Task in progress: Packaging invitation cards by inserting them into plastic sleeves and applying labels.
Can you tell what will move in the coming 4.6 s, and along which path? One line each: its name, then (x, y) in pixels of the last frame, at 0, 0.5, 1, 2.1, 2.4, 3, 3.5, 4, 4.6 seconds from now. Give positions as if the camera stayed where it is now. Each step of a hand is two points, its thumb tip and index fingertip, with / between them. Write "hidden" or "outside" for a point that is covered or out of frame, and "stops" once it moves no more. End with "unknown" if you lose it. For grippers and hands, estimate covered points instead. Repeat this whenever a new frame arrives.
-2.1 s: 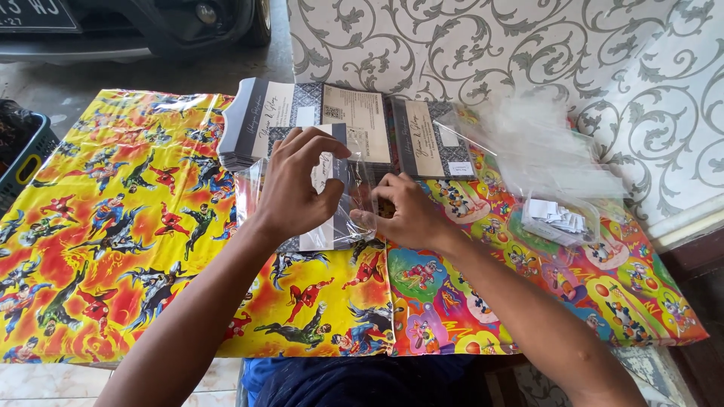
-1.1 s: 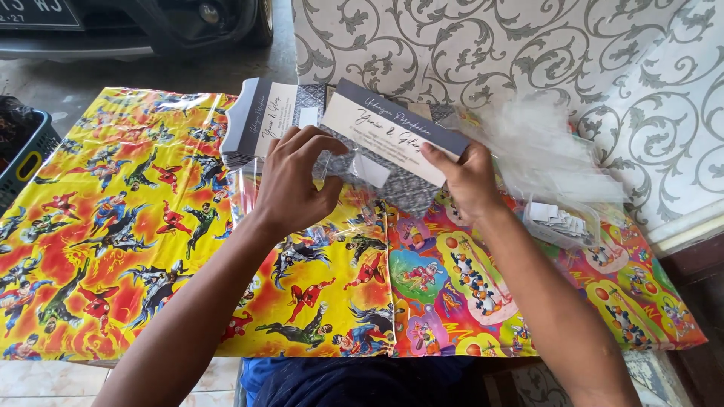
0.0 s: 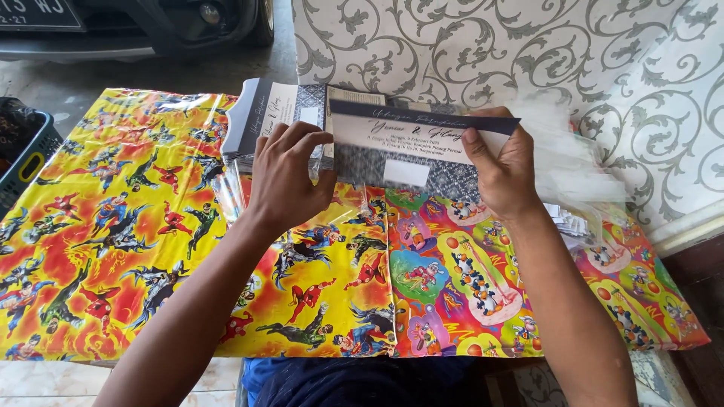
navy and cream invitation card: (419, 150) (406, 168) (411, 171) (416, 176) (413, 178) (414, 175) (418, 170) (407, 175) (395, 173)
clear plastic sleeve: (294, 194) (285, 192) (288, 190) (293, 191) (297, 191) (295, 195) (310, 185) (306, 194) (306, 194)
left hand: (324, 175)/(332, 142) (321, 169)/(325, 137) (325, 175)/(336, 138) (330, 179)/(344, 145) (349, 182)/(358, 149) (349, 177)/(353, 137) (376, 241)/(357, 125) (374, 241)/(361, 135) (369, 233)/(356, 130)
right hand: (469, 129)/(469, 128) (456, 138)/(455, 137) (448, 137)/(442, 131) (459, 147)/(446, 142) (452, 145)/(439, 141) (455, 140)/(445, 137) (457, 134)/(450, 131) (447, 142)/(441, 128) (455, 137)/(450, 122)

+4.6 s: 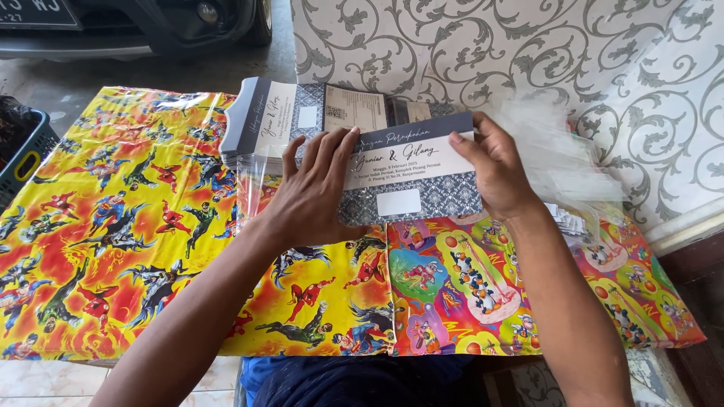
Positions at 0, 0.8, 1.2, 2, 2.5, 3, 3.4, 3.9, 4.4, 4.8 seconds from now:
navy and cream invitation card: (395, 172) (370, 176) (361, 180) (345, 192) (362, 181) (355, 188) (356, 193) (349, 192) (347, 191) (348, 184)
clear plastic sleeve: (305, 192) (309, 188) (311, 190) (320, 199) (318, 192) (318, 198) (321, 203) (325, 200) (323, 196) (330, 189)
left hand: (368, 231)/(355, 129) (375, 233)/(356, 132) (380, 238)/(360, 135) (383, 246)/(372, 143) (373, 238)/(364, 133) (379, 242)/(369, 137) (389, 248)/(368, 135) (355, 168)/(348, 142) (371, 189)/(347, 130) (371, 233)/(361, 130)
right hand: (454, 136)/(450, 121) (437, 144)/(433, 135) (433, 149)/(428, 139) (412, 161)/(411, 159) (431, 145)/(433, 145) (420, 151)/(422, 151) (420, 152)/(420, 152) (415, 164)/(415, 157) (416, 161)/(417, 157) (419, 158)/(421, 155)

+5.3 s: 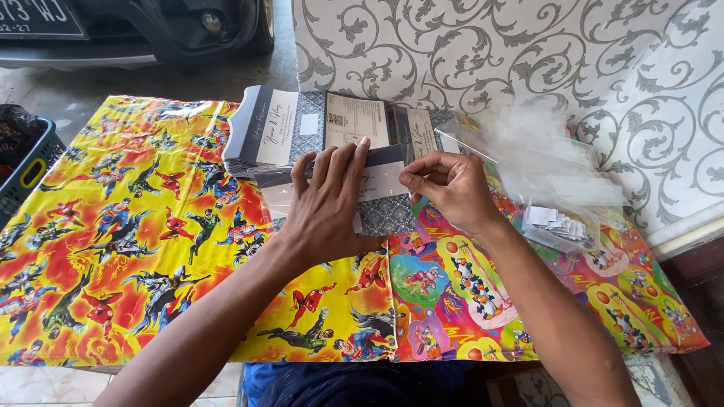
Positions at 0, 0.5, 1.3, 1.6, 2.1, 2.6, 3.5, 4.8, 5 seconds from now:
navy and cream invitation card: (336, 197) (319, 203) (303, 206) (291, 209) stops
clear plastic sleeve: (330, 199) (319, 203) (310, 205) (299, 207) (296, 208) stops
left hand: (386, 245)/(364, 142) (383, 234)/(357, 138) (371, 180)/(344, 128) (353, 166)/(325, 144) (343, 153)/(322, 140) (352, 165)/(327, 165) (353, 165)/(329, 167) stops
right hand: (401, 178)/(406, 173) (396, 192)/(394, 181) (397, 188)/(389, 184) (394, 192)/(391, 183) (393, 213)/(387, 191) (535, 217)/(533, 207) (544, 227)/(544, 213) (552, 208)/(546, 208) (562, 200)/(553, 202)

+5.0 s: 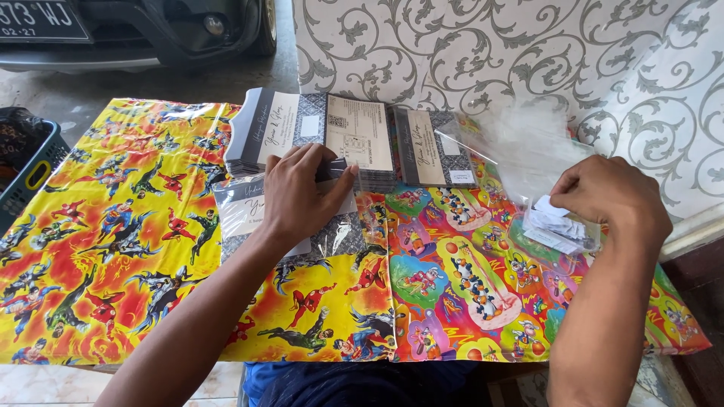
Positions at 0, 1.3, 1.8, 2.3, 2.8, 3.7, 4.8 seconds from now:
small white label: (551, 207) (431, 158) (389, 190) (396, 190) (379, 202) (358, 224) (352, 223)
left hand: (355, 169)/(332, 170) (344, 168)/(326, 150) (346, 173)/(332, 171) (347, 178)/(334, 176) (349, 180)/(335, 178) (346, 171)/(335, 178) (343, 156)/(331, 161)
right hand: (562, 201)/(553, 203) (447, 163)/(446, 149) (400, 194)/(401, 180) (402, 189)/(395, 169) (389, 201)/(392, 196) (369, 213)/(372, 212) (369, 220)/(376, 198)

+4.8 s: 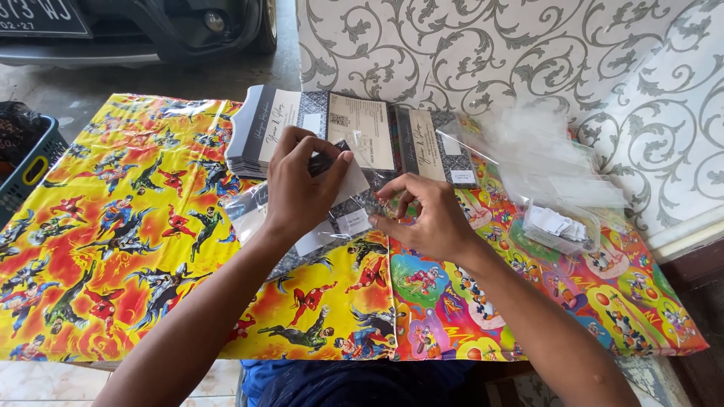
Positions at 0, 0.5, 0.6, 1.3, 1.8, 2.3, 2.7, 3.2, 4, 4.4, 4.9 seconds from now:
navy and cream invitation card: (302, 211) (346, 223) (359, 233) (386, 267) stops
clear plastic sleeve: (309, 208) (349, 218) (361, 227) (386, 262) stops
small white label: (354, 222) (394, 200) (403, 201) (402, 223) stops
left hand: (346, 153)/(334, 159) (339, 170)/(325, 141) (350, 180)/(337, 149) (344, 209)/(353, 197) (344, 211)/(351, 194) (345, 209)/(358, 193) (348, 209)/(359, 195) (349, 210)/(358, 197) (347, 213)/(364, 200) (347, 217)/(367, 206) (347, 221)/(364, 210)
right hand: (371, 218)/(379, 197) (409, 183)/(411, 153) (411, 178)/(409, 162) (400, 201)/(392, 198) (395, 207)/(390, 203) (395, 207)/(388, 208) stops

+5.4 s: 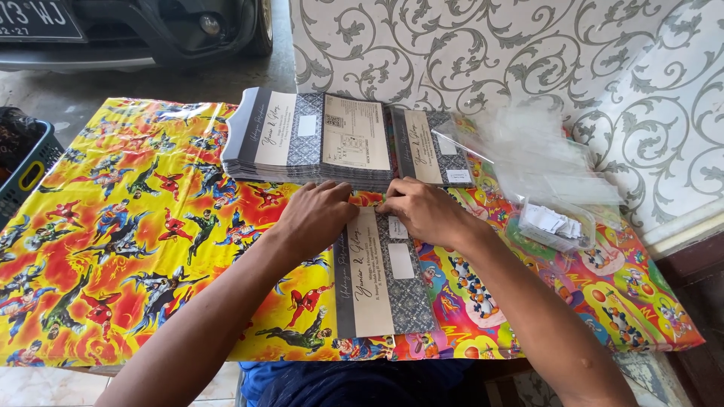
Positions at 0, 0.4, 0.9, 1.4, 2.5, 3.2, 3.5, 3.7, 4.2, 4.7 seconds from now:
navy and cream invitation card: (382, 269) (382, 269) (383, 269) (388, 266) (405, 268) stops
clear plastic sleeve: (382, 267) (382, 266) (383, 268) (388, 265) (405, 266) stops
left hand: (345, 221)/(357, 214) (340, 223)/(355, 218) (333, 217)/(343, 219) (328, 218)/(336, 228) (338, 223)/(342, 231) (343, 226)/(342, 233) stops
right hand: (394, 206)/(386, 216) (397, 208)/(389, 217) (399, 211)/(389, 216) (409, 220)/(398, 218) (347, 214)/(380, 224) (408, 201)/(431, 204) (409, 199)/(429, 207) (411, 200)/(426, 211) (378, 206)/(396, 219) (345, 218)/(374, 231)

